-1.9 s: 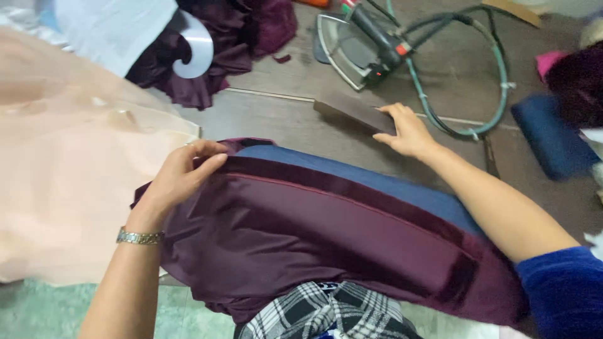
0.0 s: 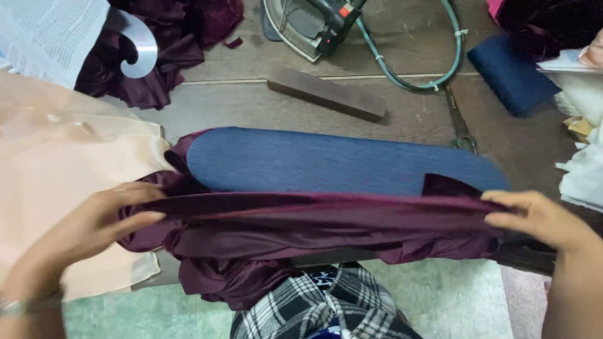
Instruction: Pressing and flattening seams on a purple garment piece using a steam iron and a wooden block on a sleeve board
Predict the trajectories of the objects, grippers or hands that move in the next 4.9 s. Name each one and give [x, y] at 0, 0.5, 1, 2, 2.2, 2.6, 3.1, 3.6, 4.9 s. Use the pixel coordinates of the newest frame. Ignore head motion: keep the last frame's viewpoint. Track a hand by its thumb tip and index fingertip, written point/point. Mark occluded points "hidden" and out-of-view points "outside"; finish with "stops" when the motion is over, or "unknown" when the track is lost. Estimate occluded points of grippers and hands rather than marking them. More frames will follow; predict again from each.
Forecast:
purple velvet garment piece: [306, 228] [341, 194] [353, 232] [339, 210] [339, 204] [350, 196] [339, 200] [346, 201] [310, 159]
left hand: [158, 219]/[161, 209] [156, 174]/[165, 175] [169, 189]/[167, 193] [229, 151]/[222, 154] [213, 137]/[209, 141] [230, 143]/[216, 125] [299, 148]/[295, 136] [337, 204]/[347, 198] [223, 153]/[229, 127]
right hand: [493, 221]/[482, 209] [566, 169]/[557, 155] [555, 184]/[567, 184] [522, 203]/[523, 199] [541, 198]/[544, 191] [524, 185]/[525, 170] [449, 167]/[447, 155] [484, 167]/[492, 147] outside

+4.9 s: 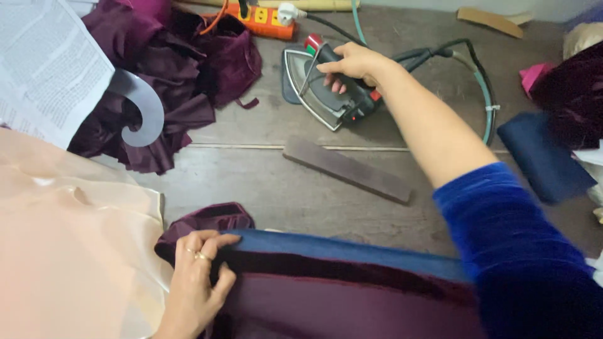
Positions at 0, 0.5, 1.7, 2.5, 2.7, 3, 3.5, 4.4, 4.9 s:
purple velvet garment piece: [330, 306] [351, 336] outside outside outside outside [332, 337] [320, 302] [336, 316]
steam iron: [332, 87] [446, 172] [448, 324] [266, 304] [265, 298] [382, 314] [538, 279] [324, 88] [331, 99]
left hand: [226, 267]/[235, 238] [291, 297]/[313, 264] [213, 269]/[193, 277] [128, 242]/[126, 234] [133, 248]/[132, 243] [188, 255]/[186, 244] [212, 255]/[214, 243] [196, 245]/[211, 236] [194, 263]/[203, 246]
right hand: [319, 72]/[329, 71] [433, 140]/[464, 156] [445, 331]/[472, 319] [214, 319]/[268, 281] [215, 311]/[268, 276] [359, 309]/[398, 298] [540, 234]/[579, 280] [327, 81]/[334, 59] [358, 194]/[362, 167]

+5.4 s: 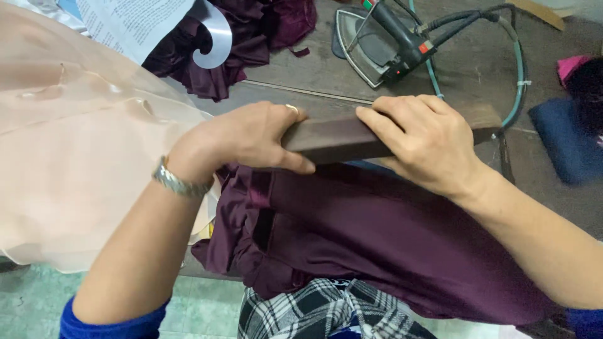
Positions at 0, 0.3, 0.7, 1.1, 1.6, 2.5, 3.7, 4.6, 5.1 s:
purple velvet garment piece: [363, 231] [363, 231] [363, 231] [363, 231] [363, 231] [363, 231] [356, 233] [405, 272] [395, 294]
dark wooden block: [377, 135] [369, 161] [345, 167] [424, 173] [455, 193] [393, 178] [341, 105] [360, 113] [360, 113]
left hand: [310, 170]/[302, 132] [295, 188]/[306, 145] [254, 123]/[258, 113] [304, 145]/[310, 129] [347, 178]/[346, 145] [221, 137]/[224, 116] [274, 184]/[274, 173] [312, 253]/[294, 240] [281, 230]/[271, 227]
right hand: [369, 154]/[364, 110] [367, 175]/[361, 142] [351, 189]/[358, 153] [442, 197]/[455, 157] [485, 220]/[502, 186] [412, 200]/[423, 163] [338, 126]/[336, 101] outside unknown

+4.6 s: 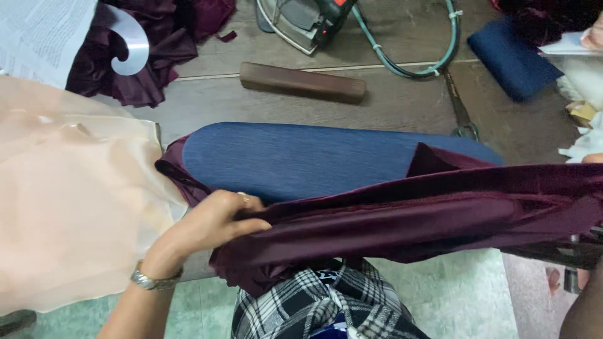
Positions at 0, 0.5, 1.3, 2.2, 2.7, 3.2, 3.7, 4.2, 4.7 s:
purple velvet garment piece: [386, 226] [366, 246] [367, 228] [335, 211] [336, 205] [327, 206] stops
steam iron: [303, 17] [303, 17] [303, 17] [303, 17] [303, 17] [300, 2] [352, 20] [463, 191] [442, 188]
left hand: [269, 226]/[249, 219] [212, 207]/[204, 208] [251, 175]/[241, 180] [225, 152]/[218, 132] [240, 134]/[231, 113] [239, 127]/[230, 106] [239, 131]/[232, 112] [233, 154]/[203, 147] [238, 152]/[218, 158]

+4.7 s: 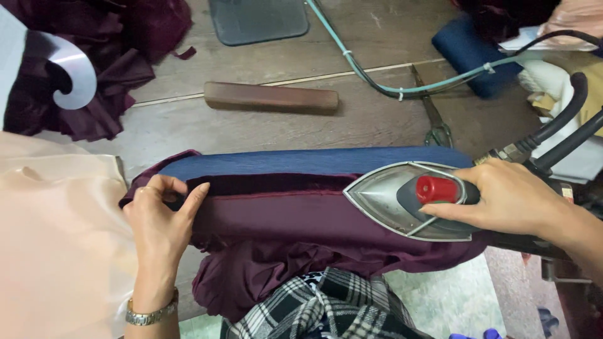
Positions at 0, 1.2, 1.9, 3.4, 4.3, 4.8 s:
steam iron: [421, 201] [238, 187] [364, 189] [291, 188] [346, 50] [259, 14]
left hand: [207, 185]/[186, 193] [87, 227]/[74, 224] [187, 185]/[163, 167] [179, 199]/[163, 162] [180, 206]/[160, 163] [175, 199]/[153, 156]
right hand: [426, 212]/[448, 208] [195, 194]/[245, 175] [343, 184]/[390, 181] [263, 201]/[308, 185] [319, 20]/[342, 34] outside

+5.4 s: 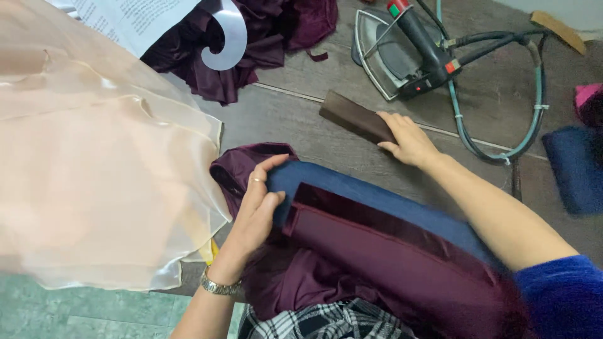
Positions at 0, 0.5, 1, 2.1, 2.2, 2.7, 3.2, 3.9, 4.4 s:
purple velvet garment piece: [372, 264] [372, 264] [372, 264] [372, 264] [372, 264] [372, 264] [372, 264] [372, 264] [357, 255]
dark wooden block: [367, 124] [381, 214] [501, 206] [483, 239] [455, 247] [375, 215] [373, 101] [373, 122] [367, 124]
left hand: [280, 196]/[283, 156] [223, 204]/[217, 179] [319, 196]/[328, 171] [351, 192]/[349, 155] [330, 186]/[336, 153] [226, 172]/[233, 144] [301, 182]/[308, 168] [280, 198]/[266, 165] [304, 286]/[277, 231]
right hand: [380, 144]/[379, 111] [400, 240]/[393, 198] [527, 266]/[548, 212] [507, 289]/[535, 245] [473, 284]/[490, 242] [397, 247]/[403, 203] [390, 133]/[399, 94] [429, 168]/[420, 149] [547, 317]/[554, 293]

